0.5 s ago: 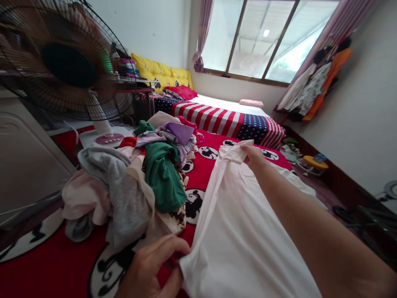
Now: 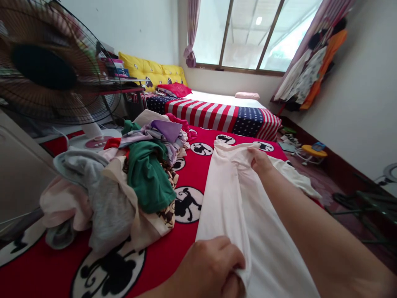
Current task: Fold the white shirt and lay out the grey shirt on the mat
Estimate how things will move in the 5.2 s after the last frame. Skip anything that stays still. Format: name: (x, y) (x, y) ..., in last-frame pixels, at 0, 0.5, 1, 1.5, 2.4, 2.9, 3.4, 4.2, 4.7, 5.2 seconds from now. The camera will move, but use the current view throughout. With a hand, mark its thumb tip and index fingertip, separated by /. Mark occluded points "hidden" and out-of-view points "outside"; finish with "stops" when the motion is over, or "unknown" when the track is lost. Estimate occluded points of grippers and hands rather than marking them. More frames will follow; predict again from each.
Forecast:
white T-shirt with pink print: (248, 211) (253, 215) (261, 205) (257, 195) (244, 192) (251, 201) (251, 197) (258, 208) (257, 214) (252, 211)
left hand: (225, 275)/(242, 272) outside/(238, 277) (238, 284)/(236, 283) (237, 174)/(228, 162) (239, 174)/(232, 159) unknown

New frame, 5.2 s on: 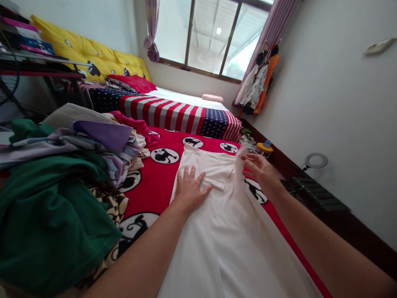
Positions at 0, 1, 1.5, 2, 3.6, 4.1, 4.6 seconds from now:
white T-shirt with pink print: (223, 223) (223, 252) (210, 238) (216, 245) (218, 251) (216, 246) (215, 253)
left hand: (211, 185)/(205, 172) (209, 184)/(214, 170) (218, 185)/(221, 185) (213, 161)/(216, 160) (221, 259)/(225, 232) stops
right hand: (250, 161)/(249, 156) outside unknown

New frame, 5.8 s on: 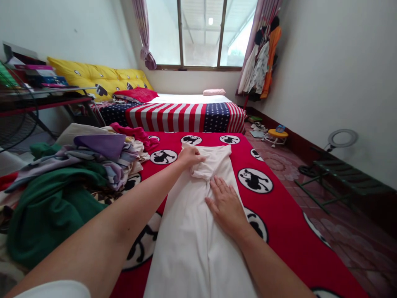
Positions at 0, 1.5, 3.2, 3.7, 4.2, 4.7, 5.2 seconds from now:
white T-shirt with pink print: (200, 215) (201, 222) (202, 246) (204, 218) (206, 200) stops
left hand: (204, 159)/(198, 159) (187, 190)/(196, 188) outside unknown
right hand: (208, 197)/(210, 181) (208, 197)/(209, 181) outside unknown

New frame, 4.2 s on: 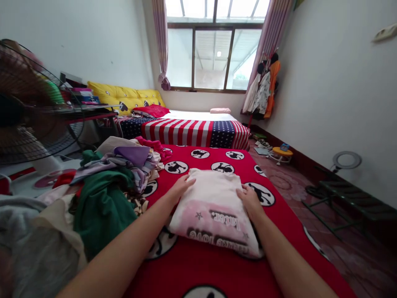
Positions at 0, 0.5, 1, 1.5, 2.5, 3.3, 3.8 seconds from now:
left hand: (199, 176)/(195, 171) (197, 181)/(197, 165) (217, 195)/(216, 180) unknown
right hand: (235, 181)/(235, 179) (232, 187)/(235, 173) (224, 187)/(223, 174) (221, 191)/(230, 181) (212, 184)/(217, 174) (219, 210)/(224, 194) (219, 210)/(223, 194)

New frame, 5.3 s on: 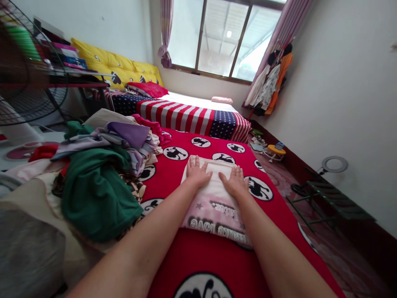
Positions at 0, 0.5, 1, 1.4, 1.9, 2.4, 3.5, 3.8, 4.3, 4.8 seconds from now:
white T-shirt with pink print: (215, 195) (211, 194) (207, 178) (207, 149) (234, 198) (231, 199) (235, 152) stops
left hand: (212, 172)/(208, 162) (189, 166)/(191, 164) (178, 166)/(181, 162) (168, 160)/(172, 157) (174, 160)/(178, 160) (206, 201)/(203, 179) unknown
right hand: (221, 172)/(235, 166) (209, 231)/(206, 209) (226, 191)/(220, 185) (222, 120)/(222, 122) (271, 190)/(267, 192) (261, 204)/(264, 203) (257, 160)/(263, 159) (253, 166)/(262, 162) (206, 199)/(208, 186) (211, 203)/(204, 199)

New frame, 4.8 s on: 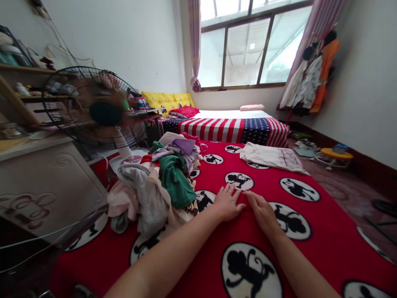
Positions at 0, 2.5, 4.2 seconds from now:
grey shirt: (146, 195) (258, 185) (270, 207)
left hand: (245, 208)/(241, 192) (203, 171)/(202, 170) (243, 196)/(246, 191)
right hand: (247, 194)/(241, 193) (320, 191)/(304, 188) (281, 190)/(275, 193)

